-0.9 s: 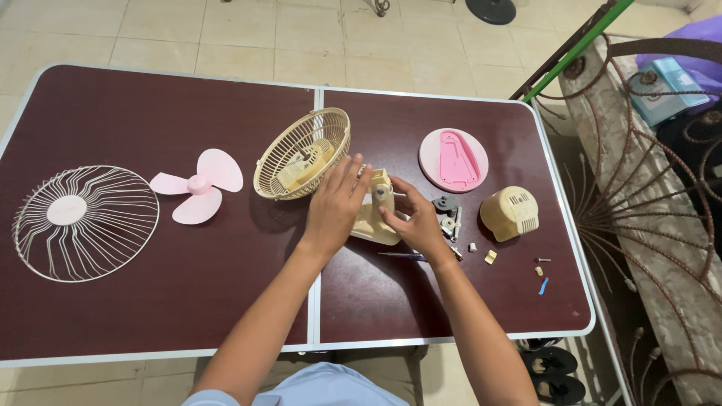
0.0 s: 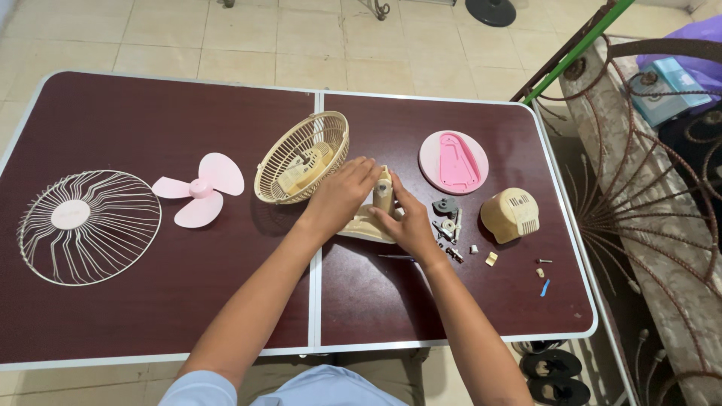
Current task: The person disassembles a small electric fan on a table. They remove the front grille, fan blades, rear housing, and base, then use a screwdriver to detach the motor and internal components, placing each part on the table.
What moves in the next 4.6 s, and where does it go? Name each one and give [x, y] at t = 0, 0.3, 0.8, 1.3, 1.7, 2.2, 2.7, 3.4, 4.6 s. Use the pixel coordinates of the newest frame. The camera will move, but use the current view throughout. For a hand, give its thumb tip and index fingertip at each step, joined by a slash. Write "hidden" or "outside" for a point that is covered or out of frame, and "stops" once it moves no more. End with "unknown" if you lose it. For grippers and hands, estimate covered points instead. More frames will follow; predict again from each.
cream fan base with neck: [376, 217] [373, 218] [373, 222] [376, 223] [378, 223] [379, 224] [387, 221] [399, 214] [420, 193]
cream rear fan grille with motor and wires: [302, 159] [298, 160] [293, 162] [290, 160] [289, 156] [287, 157] [284, 157] [274, 161] [259, 163]
left hand: [361, 189]/[375, 165] [362, 198]/[378, 169] [363, 191]/[381, 166] [356, 201]/[355, 193] [353, 198]/[352, 200] [353, 195]/[361, 186] [346, 190]/[352, 182] [346, 186]/[356, 172] [342, 187]/[353, 167]
right hand: [370, 211]/[389, 168] [371, 213]/[389, 172] [369, 217]/[387, 169] [373, 217]/[391, 167] [374, 218]/[391, 169] [377, 216]/[391, 169] [386, 215]/[398, 169] [395, 205]/[415, 159] [422, 182]/[459, 147]

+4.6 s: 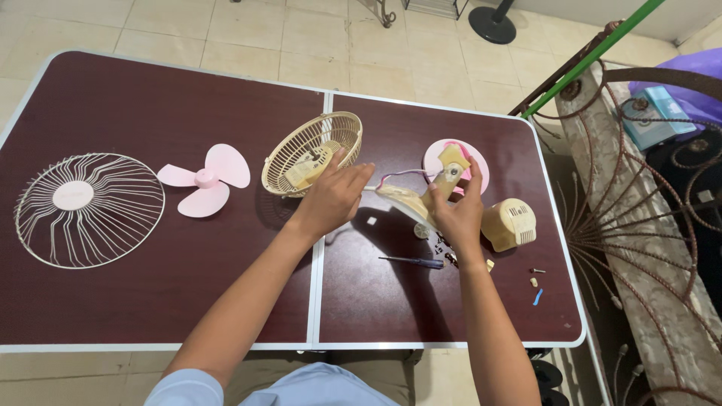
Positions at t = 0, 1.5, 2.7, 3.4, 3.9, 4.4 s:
cream fan base with neck: [430, 197] [411, 178] [394, 154] [374, 154] [374, 154] [366, 151]
cream rear fan grille with motor and wires: [311, 156] [311, 199] stops
left hand: [355, 187]/[369, 167] [355, 188]/[371, 158] [336, 156]/[341, 144] [344, 160]/[344, 152] [331, 166]/[337, 148] [326, 162]/[336, 146]
right hand: [433, 187]/[471, 155] [418, 166]/[457, 124] [422, 151]/[444, 99] [419, 169]/[417, 145] [406, 177]/[404, 151] [388, 183]/[383, 173]

